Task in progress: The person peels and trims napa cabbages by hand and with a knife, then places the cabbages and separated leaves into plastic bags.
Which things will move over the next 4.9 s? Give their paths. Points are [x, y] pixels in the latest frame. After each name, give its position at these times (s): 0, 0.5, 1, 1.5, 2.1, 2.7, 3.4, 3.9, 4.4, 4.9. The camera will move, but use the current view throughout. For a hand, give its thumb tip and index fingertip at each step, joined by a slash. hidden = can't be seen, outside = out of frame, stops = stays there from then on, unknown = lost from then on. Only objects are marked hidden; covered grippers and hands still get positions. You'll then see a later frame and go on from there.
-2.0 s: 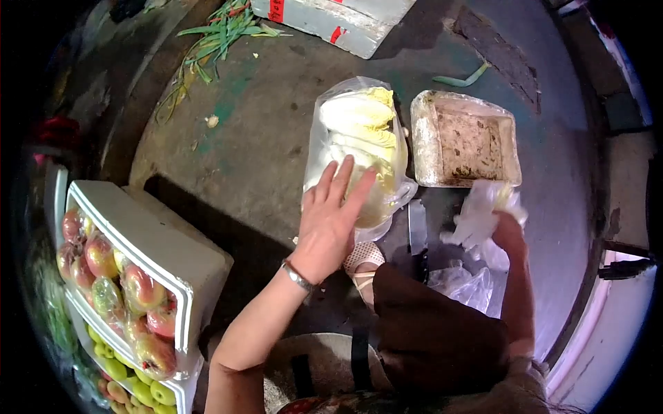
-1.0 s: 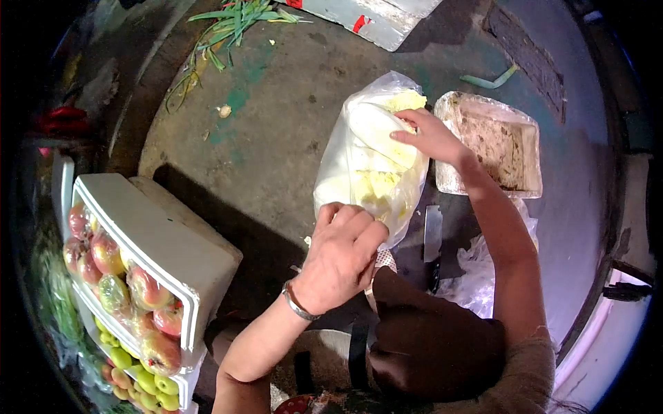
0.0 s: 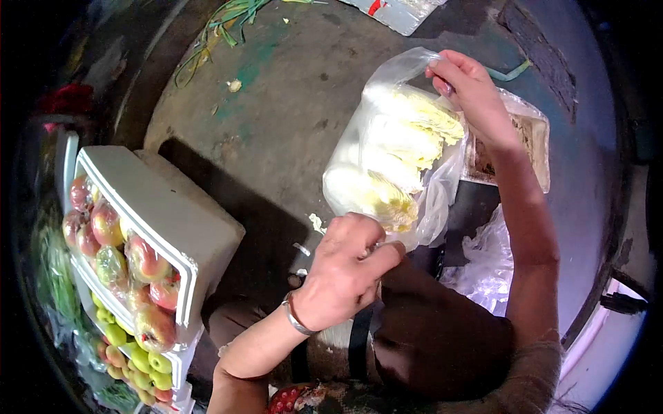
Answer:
clear plastic bag of napa cabbages: [396, 155] [359, 185] [355, 187] [345, 176] [358, 164] [353, 142] hidden hidden hidden hidden
left hand: [374, 265]/[395, 248] [308, 238]/[316, 228] [351, 286]/[371, 257] [199, 288]/[209, 259] [205, 292]/[214, 270] [198, 296]/[209, 261] unknown
right hand: [432, 65]/[428, 75] [457, 109]/[441, 110] [363, 251]/[359, 239] [352, 228]/[363, 225] [362, 225]/[374, 222] [372, 203]/[372, 202] unknown

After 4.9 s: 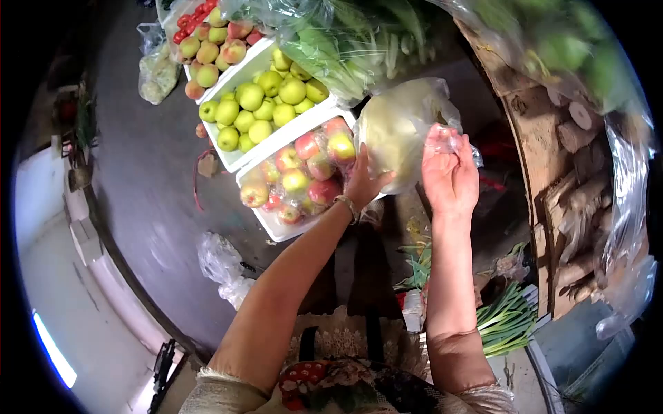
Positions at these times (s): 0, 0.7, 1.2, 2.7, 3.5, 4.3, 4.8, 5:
left hand: [391, 175]/[364, 143] [390, 140]/[363, 129] [388, 137]/[357, 131] [355, 176]/[356, 139] [382, 175]/[381, 139] [366, 190]/[378, 157] [383, 204]/[381, 176] [374, 217]/[379, 195]
right hand: [465, 139]/[460, 139] [468, 156]/[453, 139] [432, 155]/[442, 145] [390, 166]/[406, 141] [416, 112]/[422, 87] [423, 147]/[430, 120] [357, 185]/[356, 162] [345, 182]/[350, 163]

